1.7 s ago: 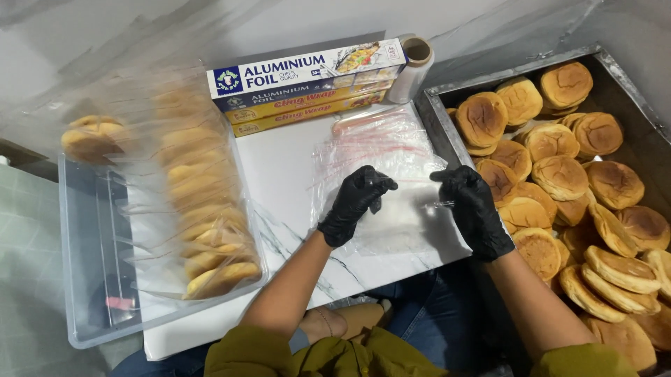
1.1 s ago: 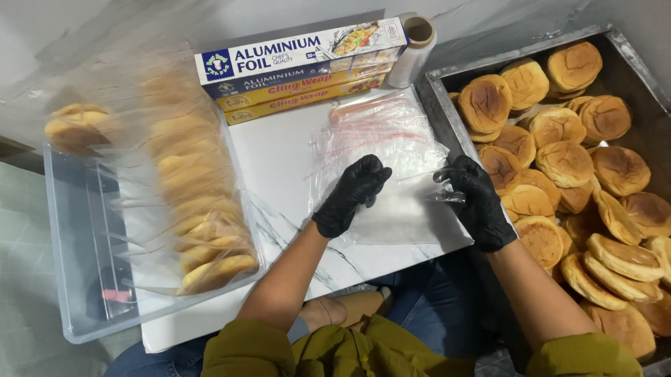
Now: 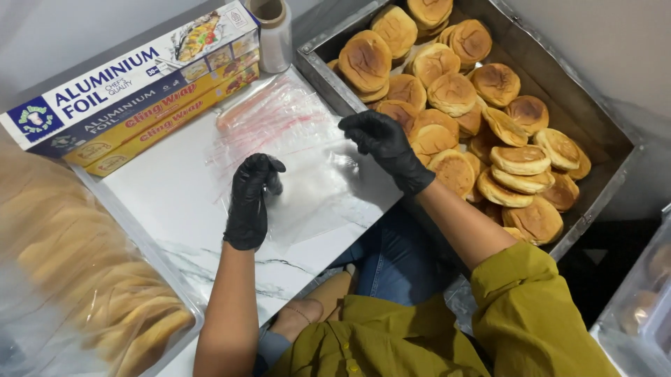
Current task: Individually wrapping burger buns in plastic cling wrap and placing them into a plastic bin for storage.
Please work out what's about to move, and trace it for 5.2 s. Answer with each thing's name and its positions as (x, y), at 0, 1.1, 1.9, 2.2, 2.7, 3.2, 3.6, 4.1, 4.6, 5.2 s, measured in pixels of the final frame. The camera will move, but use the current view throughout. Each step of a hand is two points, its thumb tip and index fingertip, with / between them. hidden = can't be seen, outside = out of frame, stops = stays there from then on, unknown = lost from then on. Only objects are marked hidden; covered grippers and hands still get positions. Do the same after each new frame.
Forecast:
golden burger bun: (505, 127) (472, 90) (497, 127) (493, 119) (477, 84) (410, 122) (402, 128) (434, 103) (330, 130) (312, 152)
clear plastic bag: (312, 188) (301, 193) (304, 192) (303, 192) (303, 192) (304, 194) (304, 191) (306, 198) (315, 197) (319, 209)
left hand: (265, 156)/(280, 166) (265, 159)/(266, 162) (269, 161)/(269, 161) (269, 161)/(269, 160) (270, 161)/(272, 162) (272, 161)/(274, 164) (272, 163)/(272, 163) (272, 163)/(276, 161) (289, 172)/(295, 164) (321, 170)/(307, 163)
right hand: (346, 129)/(344, 121) (490, 97)/(482, 89) (491, 103)/(454, 82) (494, 107)/(456, 95) (474, 93)/(500, 89) (424, 117)/(437, 94) (401, 140)/(410, 106) (432, 112)/(442, 95) (336, 138)/(338, 105) (319, 178)/(325, 118)

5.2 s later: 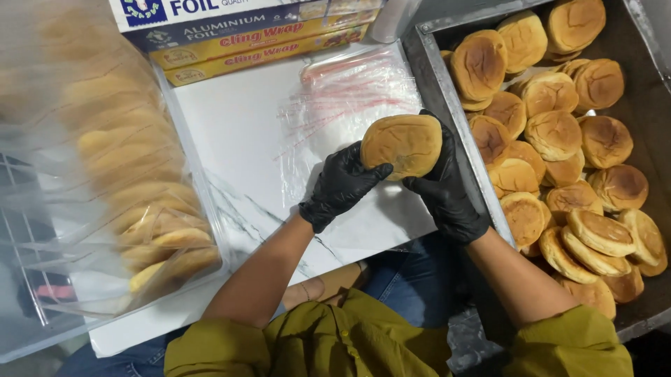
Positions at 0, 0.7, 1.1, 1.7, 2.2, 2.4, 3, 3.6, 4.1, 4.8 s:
golden burger bun: (402, 146) (399, 150) (394, 155) (394, 157) (430, 150) (483, 119) (455, 130) (409, 145) (403, 148) (394, 175)
clear plastic bag: (377, 204) (380, 209) (379, 211) (378, 212) (379, 197) (381, 180) (396, 215) (388, 207) stops
left hand: (397, 166)/(383, 153) (394, 165)/(380, 154) (385, 157)/(381, 154) (389, 160)/(380, 159) (384, 163)/(378, 148) (381, 160)/(375, 135) (394, 193)/(391, 177) (387, 177)/(385, 169) (388, 157)/(373, 158) (381, 158)/(363, 162)
right hand: (396, 175)/(427, 114) (387, 167)/(421, 121) (408, 144)/(417, 124) (396, 153)/(409, 126) (433, 152)/(441, 153) (476, 128)/(510, 122) (481, 120)/(487, 102) (430, 150)/(438, 111) (421, 160)/(433, 117) (406, 165)/(399, 140)

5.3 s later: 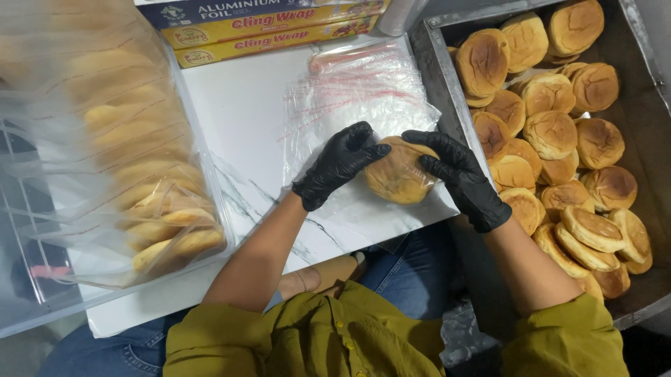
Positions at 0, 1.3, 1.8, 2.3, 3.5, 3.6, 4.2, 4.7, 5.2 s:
golden burger bun: (401, 170) (398, 166) (396, 156) (394, 155) (395, 153) (395, 154) (394, 153) (394, 150) (389, 143)
clear plastic bag: (396, 195) (392, 193) (393, 184) (393, 178) (392, 175) (392, 175) (390, 175) (391, 173) (385, 167)
left hand: (392, 149)/(373, 150) (394, 157)/(371, 154) (380, 142)/(350, 146) (385, 143)/(361, 145) (387, 144)/(363, 146) (386, 144)/(362, 145) (386, 143)/(361, 145) (385, 141)/(360, 143) (379, 129)/(355, 135)
right hand: (415, 157)/(406, 133) (417, 137)/(410, 121) (422, 44)/(403, 44) (429, 100)/(406, 101) (468, 77)/(445, 87) (457, 84)/(435, 90) (425, 91)/(406, 99) (421, 101)/(407, 99) (391, 149)/(393, 103)

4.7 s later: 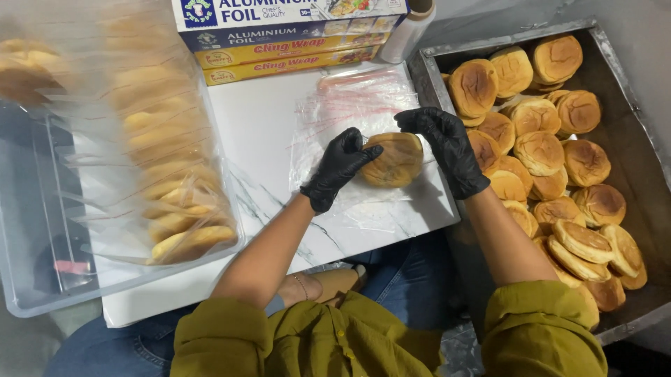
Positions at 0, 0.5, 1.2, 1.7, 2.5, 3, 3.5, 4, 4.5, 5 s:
golden burger bun: (392, 159) (387, 151) (381, 159) (390, 150) stops
clear plastic bag: (389, 179) (383, 173) (378, 177) (384, 168) stops
left hand: (384, 151)/(361, 153) (378, 140)/(356, 145) (375, 138)/(357, 137) (383, 149)/(372, 130) (388, 161)/(378, 132) stops
right hand: (414, 112)/(402, 112) (388, 155)/(390, 115) (382, 152)/(388, 133) (396, 140)/(403, 122) (398, 127)/(400, 109) stops

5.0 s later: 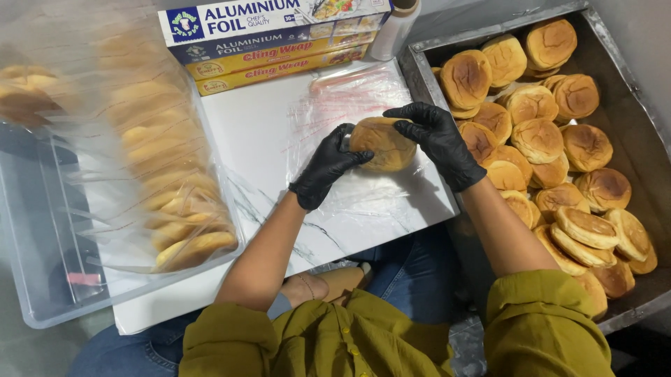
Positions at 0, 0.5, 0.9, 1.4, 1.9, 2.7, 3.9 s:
right hand: (391, 124)/(388, 110) (391, 125)/(388, 111) (391, 125)/(387, 111) (390, 125)/(387, 111) (388, 128)/(386, 115) (393, 121)/(392, 123) (395, 114)/(389, 113)

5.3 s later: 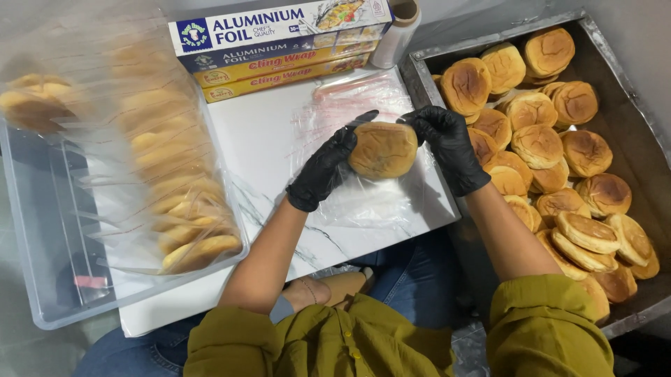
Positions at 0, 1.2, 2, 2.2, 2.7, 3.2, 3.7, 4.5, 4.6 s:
golden burger bun: (383, 150) (372, 161) (385, 126) (378, 126) (386, 133) (394, 135) (385, 139) stops
clear plastic bag: (379, 170) (367, 168) (378, 136) (373, 138) (381, 141) (388, 137) (386, 141) (389, 143) (384, 145)
left hand: (367, 123)/(372, 114) (348, 124)/(354, 122) (370, 146)/(366, 119) (365, 147)/(360, 118) (370, 145)/(368, 127) (358, 122)/(363, 116) (370, 141)/(373, 127) stops
right hand: (407, 118)/(404, 114) (389, 139)/(389, 121) (402, 114)/(423, 110) (424, 98)/(421, 104) (416, 115)/(416, 104) (402, 135)/(408, 115) (400, 130)/(405, 120) (406, 129)/(417, 129) (402, 137)/(417, 133)

